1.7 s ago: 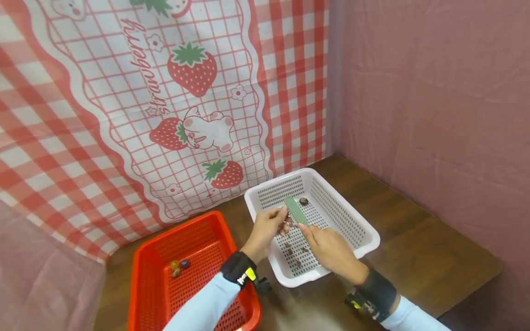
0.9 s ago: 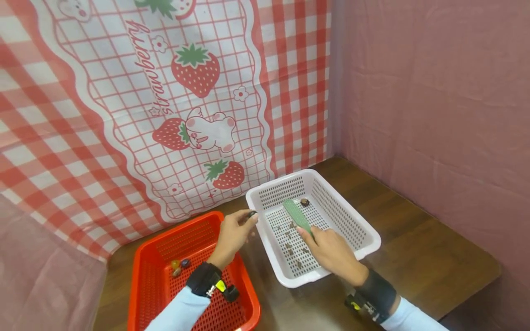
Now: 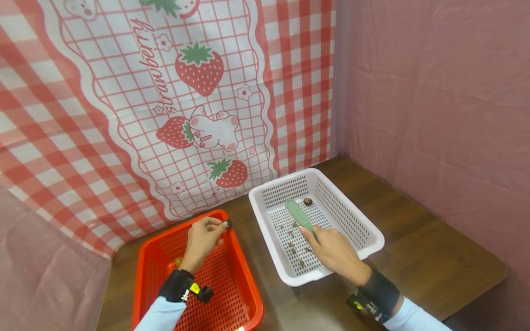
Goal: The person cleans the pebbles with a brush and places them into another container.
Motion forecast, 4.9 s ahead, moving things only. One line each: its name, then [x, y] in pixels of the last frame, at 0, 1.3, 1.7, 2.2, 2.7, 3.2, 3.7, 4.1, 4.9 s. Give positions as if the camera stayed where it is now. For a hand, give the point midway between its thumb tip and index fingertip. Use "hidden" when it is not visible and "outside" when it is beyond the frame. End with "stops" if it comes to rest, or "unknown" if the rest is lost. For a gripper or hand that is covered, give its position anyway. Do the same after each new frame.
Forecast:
black pebble: [229, 223] hidden hidden hidden [242, 179] [216, 195] [202, 225] [205, 238] [208, 256]
left hand: [231, 224] [255, 198] [253, 199] [258, 200] [246, 185] [222, 201] [211, 228] [213, 241] [214, 256]

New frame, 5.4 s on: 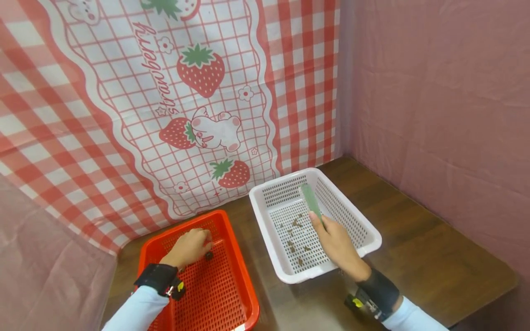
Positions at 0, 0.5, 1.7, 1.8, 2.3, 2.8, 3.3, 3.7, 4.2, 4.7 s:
green cleaning brush: [312, 203] [324, 199] [323, 205] [322, 204] [322, 204] [322, 206] [322, 204] [318, 203] [308, 210] [302, 217]
reddish-brown pebble: [308, 199] [308, 199] hidden hidden [308, 208] [309, 205] [306, 194] [278, 205] [280, 219] [292, 218]
left hand: [219, 242] [286, 194] [315, 212] [315, 211] [316, 207] [319, 207] [317, 200] [292, 207] [289, 211] [299, 215]
right hand: [319, 223] [333, 224] [325, 225] [326, 225] [326, 226] [327, 228] [329, 226] [326, 226] [315, 230] [309, 232]

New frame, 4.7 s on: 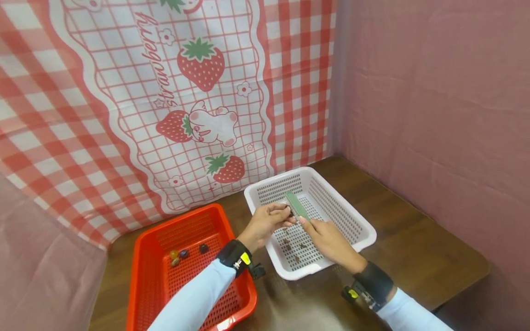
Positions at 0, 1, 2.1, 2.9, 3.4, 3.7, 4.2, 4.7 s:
reddish-brown pebble: [289, 211] [287, 206] [283, 202] [289, 212] [286, 209] [289, 208] [284, 209] [281, 205]
left hand: [295, 208] [297, 206] [293, 203] [292, 206] [293, 205] [294, 205] [291, 207] [286, 202]

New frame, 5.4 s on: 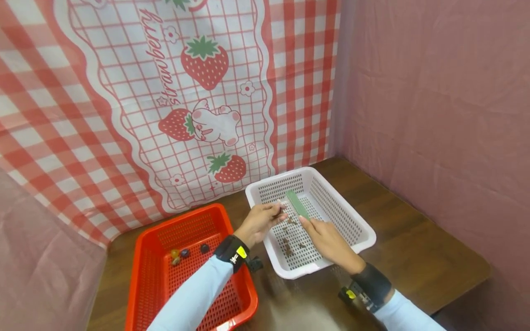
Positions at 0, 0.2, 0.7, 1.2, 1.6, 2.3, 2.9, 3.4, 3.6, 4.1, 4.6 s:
reddish-brown pebble: [279, 212] [276, 210] [287, 211] [290, 212] [292, 213] [292, 214] [288, 209] [294, 212] [285, 208] [292, 214] [290, 212]
left hand: [288, 205] [286, 202] [293, 207] stops

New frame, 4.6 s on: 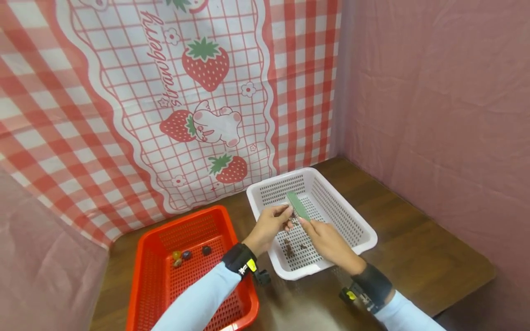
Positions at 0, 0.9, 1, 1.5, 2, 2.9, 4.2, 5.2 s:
reddish-brown pebble: [291, 213] [288, 208] [284, 207] [261, 208] [240, 206] [220, 211] [209, 234] [210, 246]
left hand: [298, 206] [296, 208] [292, 207] [272, 207] [252, 204] [232, 210] [222, 237] [220, 247]

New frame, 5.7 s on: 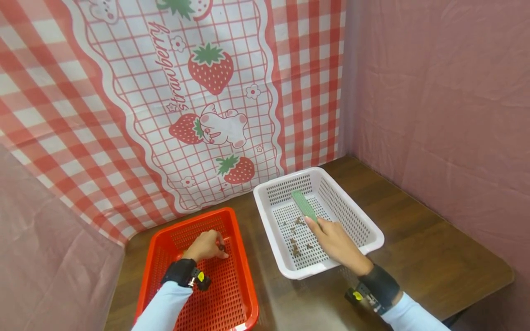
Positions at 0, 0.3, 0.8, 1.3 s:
green cleaning brush: [306, 208] [305, 208] [299, 202] [312, 253]
left hand: [232, 250] [232, 252] [231, 236] [248, 223]
right hand: [312, 224] [312, 224] [310, 220] [322, 249]

